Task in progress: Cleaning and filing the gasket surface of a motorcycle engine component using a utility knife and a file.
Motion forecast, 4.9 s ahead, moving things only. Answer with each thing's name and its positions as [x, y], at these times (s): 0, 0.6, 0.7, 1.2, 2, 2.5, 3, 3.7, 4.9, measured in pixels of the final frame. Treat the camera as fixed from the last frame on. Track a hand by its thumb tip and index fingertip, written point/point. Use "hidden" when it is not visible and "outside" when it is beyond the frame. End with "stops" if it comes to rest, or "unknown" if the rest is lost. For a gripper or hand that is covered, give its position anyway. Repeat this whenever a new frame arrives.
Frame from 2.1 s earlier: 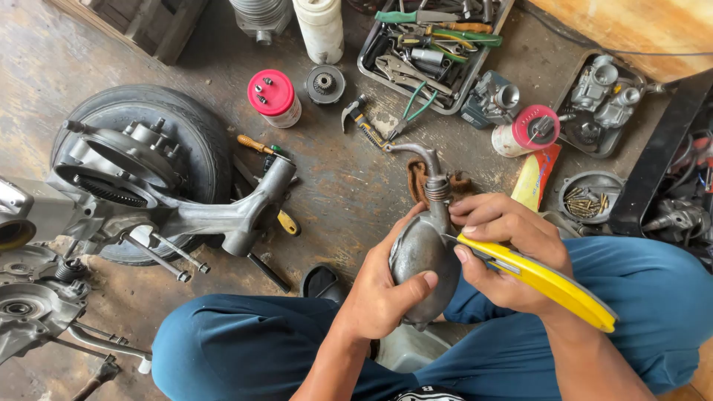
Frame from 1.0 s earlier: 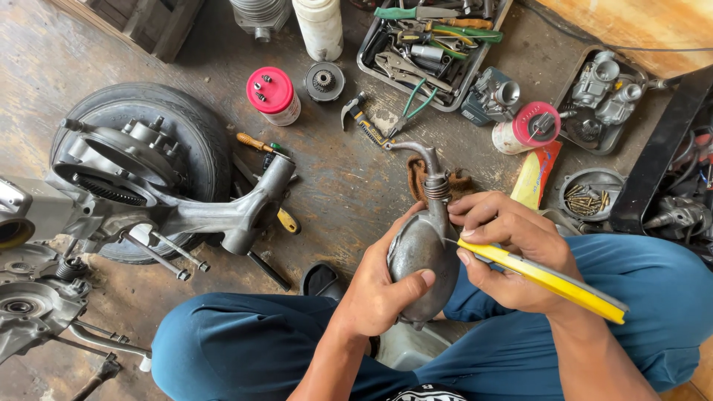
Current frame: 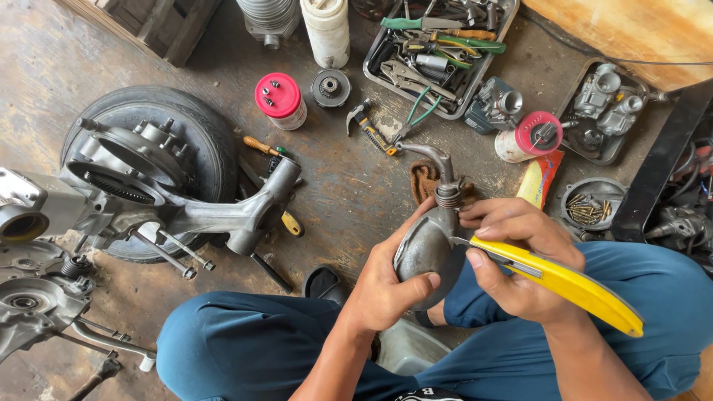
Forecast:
yellow utility knife: [555, 280] [559, 291] [552, 287] [544, 277] [519, 288] [520, 291] [516, 289] [569, 249] [528, 297]
left hand: [427, 285]/[437, 205] [426, 288]/[442, 215] [428, 287]/[443, 216] [396, 227]/[439, 208] [402, 239]/[441, 210] [409, 236]/[437, 209] [406, 237]/[434, 209] [399, 236]/[417, 214] [387, 236]/[406, 216]
right hand: [469, 253]/[482, 236] [470, 256]/[490, 236] [466, 257]/[483, 238] [466, 253]/[484, 230] [444, 263]/[450, 249] [439, 265]/[446, 258] [438, 262]/[443, 257] [506, 227]/[513, 205] [455, 276]/[457, 258]

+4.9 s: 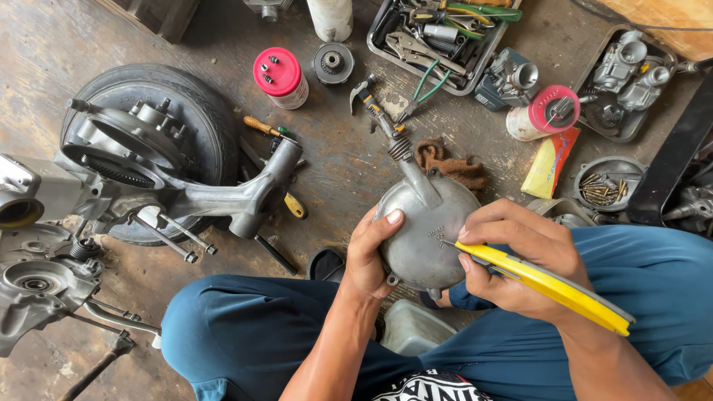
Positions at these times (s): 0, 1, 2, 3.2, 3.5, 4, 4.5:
round gray metal engine cover with spring lever: [429, 232] [427, 229] [430, 227] [414, 197] [432, 204] [443, 207] [441, 207]
yellow utility knife: [543, 283] [538, 287] [566, 265] [553, 273] [549, 267] [542, 294] [536, 304]
left hand: [392, 218]/[413, 198] [390, 217]/[409, 192] [388, 221]/[409, 182] [381, 207]/[368, 160] [399, 220]/[379, 168] [410, 232]/[414, 193] [409, 231]/[415, 193]
right hand: [463, 261]/[466, 242] [461, 256]/[466, 239] [512, 220]/[531, 192] [499, 232]/[485, 193] [477, 229]/[501, 211] [474, 235]/[492, 227] [468, 243]/[491, 241]

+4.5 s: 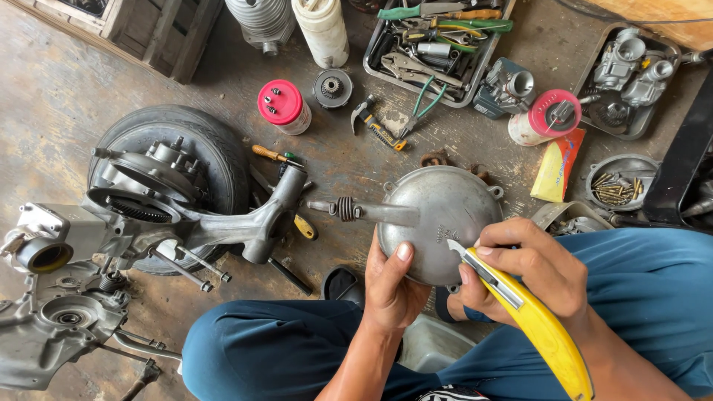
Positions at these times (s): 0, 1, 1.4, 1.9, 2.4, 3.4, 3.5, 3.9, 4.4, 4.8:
round gray metal engine cover with spring lever: [438, 224] [436, 221] [436, 221] [437, 222] [435, 222] [432, 219] [432, 220] [425, 216] [416, 214] [411, 214]
yellow utility knife: [535, 319] [533, 321] [548, 321] [547, 322] [539, 320] [539, 317] [532, 313] [539, 314] [508, 302] [482, 310]
left hand: [407, 250]/[412, 211] [405, 254]/[406, 212] [404, 255]/[405, 210] [402, 253]/[406, 208] [402, 252]/[396, 213] [404, 252]/[393, 212] [407, 257]/[389, 211] [403, 245]/[370, 200] [395, 241]/[361, 198] [393, 241]/[360, 197]
right hand: [465, 259]/[485, 257] [463, 261]/[480, 258] [473, 265]/[491, 257] [474, 265]/[494, 258] [468, 264]/[484, 258] [466, 260]/[483, 255] [465, 260]/[479, 251] [466, 263]/[482, 252] [452, 262]/[471, 245] [443, 268]/[456, 256]

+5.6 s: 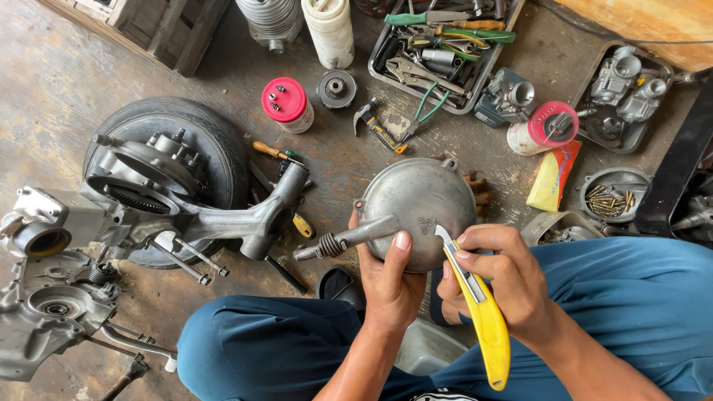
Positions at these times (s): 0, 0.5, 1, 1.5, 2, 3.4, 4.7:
yellow utility knife: [482, 309] [488, 310] [486, 310] [487, 308] [488, 311] [488, 308] [526, 316]
right hand: [447, 264]/[462, 258] [452, 265]/[466, 256] [451, 264]/[464, 256] [453, 262]/[467, 258] [451, 265]/[467, 260] [452, 265]/[463, 254] [472, 264]/[502, 255]

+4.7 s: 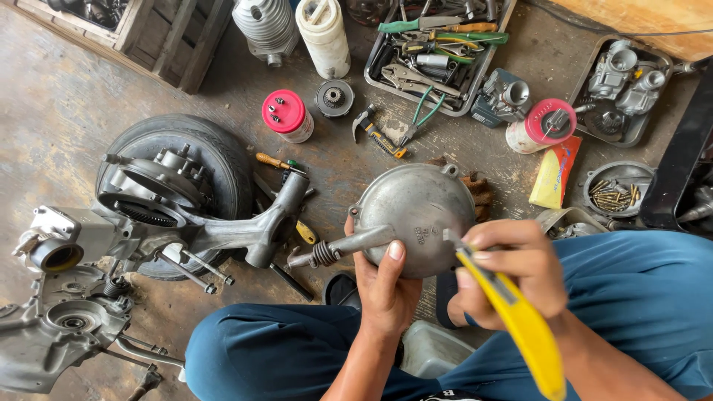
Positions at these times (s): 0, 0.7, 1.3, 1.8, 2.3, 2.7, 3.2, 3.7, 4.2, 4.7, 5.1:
round gray metal engine cover with spring lever: [414, 219] [435, 222] [431, 227] [429, 233] [428, 236] [427, 237] [422, 234] [422, 239] [427, 242] stops
yellow utility knife: [516, 315] [511, 235] [520, 225] [514, 235] [514, 239] [524, 236] [538, 249] [603, 238] [585, 229] [572, 238] [551, 241]
left hand: [397, 252]/[360, 205] [413, 250]/[381, 201] [393, 234]/[387, 203] [382, 224]/[392, 207] [381, 225]/[392, 212] [378, 226]/[375, 198] [377, 226]/[380, 194] [376, 232]/[386, 190] [381, 229]/[392, 191] [381, 229]/[393, 192] [383, 228]/[399, 196]
right hand: [462, 266]/[490, 256] [448, 248]/[517, 187] [497, 200]/[525, 173] [476, 211]/[492, 182] [473, 216]/[489, 186] [483, 211]/[492, 185] [496, 225]/[499, 193] [517, 244]/[531, 215] [506, 252]/[512, 236] [497, 264]/[506, 247] [491, 277]/[493, 266]

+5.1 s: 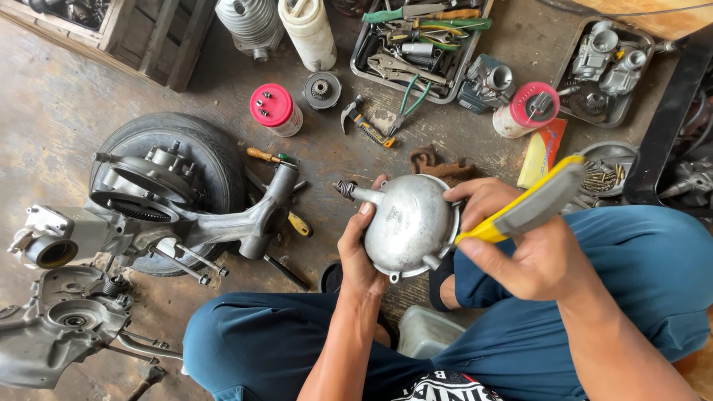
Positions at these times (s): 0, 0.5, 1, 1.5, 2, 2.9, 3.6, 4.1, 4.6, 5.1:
round gray metal engine cover with spring lever: [410, 225] [406, 223] [419, 224] [428, 227] [423, 232] [420, 233] [420, 225] stops
yellow utility knife: [521, 208] [532, 180] [540, 181] [522, 218] [531, 248] [519, 248] [525, 238] [524, 251] [520, 263] [514, 280]
left hand: [366, 209]/[383, 179] [374, 211]/[397, 203] [392, 210]/[413, 208] [414, 218]/[420, 190] [404, 221]/[426, 193] [405, 225]/[424, 195] [410, 224]/[417, 190] [412, 224]/[416, 192] [406, 222]/[412, 191] [408, 224]/[410, 191]
right hand: [466, 247]/[467, 236] [475, 222]/[471, 203] [471, 205]/[473, 188] [451, 227]/[459, 201] [453, 243]/[466, 214] [455, 240]/[462, 215] [458, 240]/[461, 216] [459, 247]/[460, 228] [455, 261]/[453, 242] [452, 281]/[444, 264]

